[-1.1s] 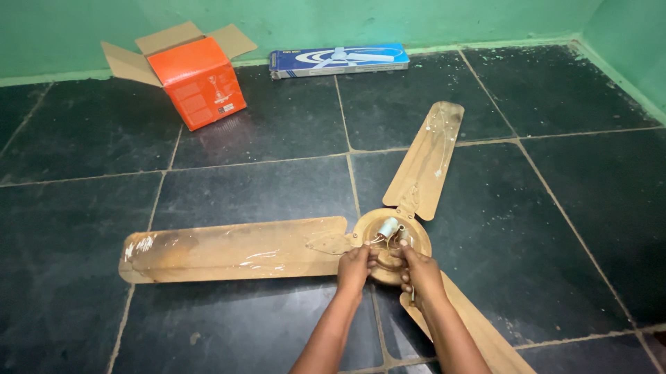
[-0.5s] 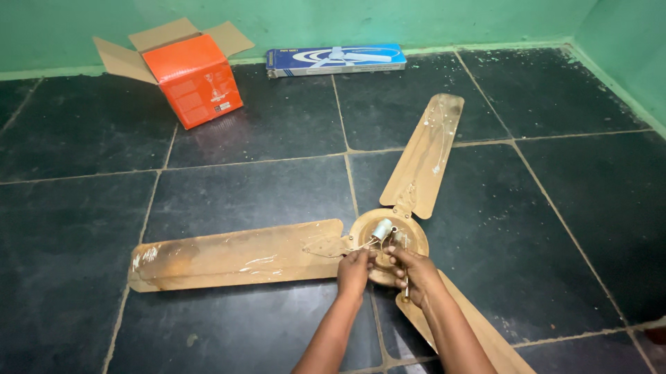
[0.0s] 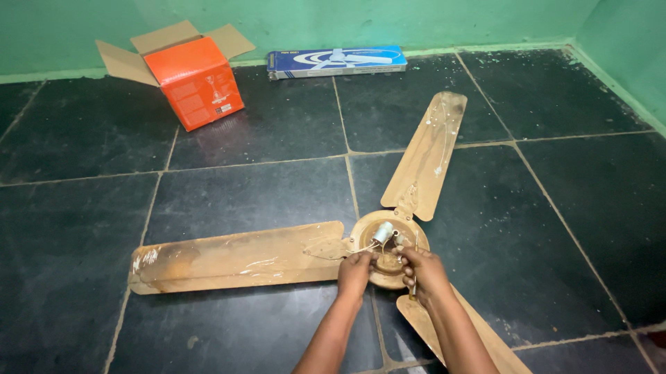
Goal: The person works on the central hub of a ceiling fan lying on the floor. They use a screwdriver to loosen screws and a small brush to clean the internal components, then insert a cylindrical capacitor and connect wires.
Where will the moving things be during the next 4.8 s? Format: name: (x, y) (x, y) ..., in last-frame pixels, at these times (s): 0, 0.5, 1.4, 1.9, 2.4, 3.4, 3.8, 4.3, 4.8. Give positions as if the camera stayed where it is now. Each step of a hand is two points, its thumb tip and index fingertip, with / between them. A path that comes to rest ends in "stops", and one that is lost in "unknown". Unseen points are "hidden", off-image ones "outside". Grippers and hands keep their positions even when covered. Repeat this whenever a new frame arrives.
yellow-handled screwdriver: (413, 275) (435, 274) (427, 265) (417, 268) (404, 265) (428, 280) (429, 270) (396, 264) (390, 259)
left hand: (370, 252)/(378, 256) (372, 243)/(367, 237) (386, 252)/(385, 246) (370, 250)/(366, 247) (385, 252)/(389, 252) (385, 249)/(385, 250) (384, 247)/(391, 254) (373, 253)/(379, 257) (374, 255)/(379, 258)
right hand: (402, 251)/(396, 253) (422, 261)/(414, 259) (413, 254)/(412, 254) (407, 255)/(405, 247) (392, 266)/(400, 261) (436, 260)/(432, 260) (425, 258)/(423, 245) (393, 270)/(394, 249) (392, 266)/(388, 249)

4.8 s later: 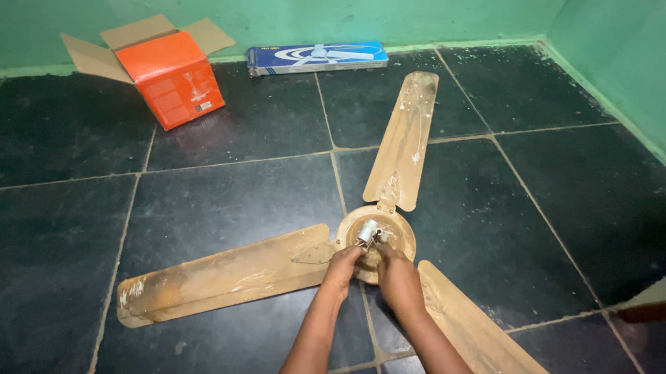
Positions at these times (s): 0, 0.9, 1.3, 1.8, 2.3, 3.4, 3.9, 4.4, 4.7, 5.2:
yellow-handled screwdriver: (379, 253) (382, 252) (381, 253) (418, 254) (423, 251) (422, 259) (400, 269) (395, 257) (417, 266) (385, 251)
left hand: (362, 250)/(368, 253) (359, 248)/(366, 249) (358, 249)/(364, 252) (360, 247)/(364, 248) (366, 251)/(370, 252) (371, 248)/(374, 251) (376, 253)/(381, 259) (382, 250)/(379, 253) (371, 247)/(371, 253) (367, 245)/(370, 253)
right hand: (381, 261)/(377, 244) (384, 260)/(379, 243) (384, 260)/(379, 243) (412, 255)/(417, 237) (418, 257)/(426, 240) (403, 253)/(404, 253) (387, 249)/(383, 254) (381, 261)/(381, 265) (415, 248)/(410, 244) (389, 266)/(388, 242)

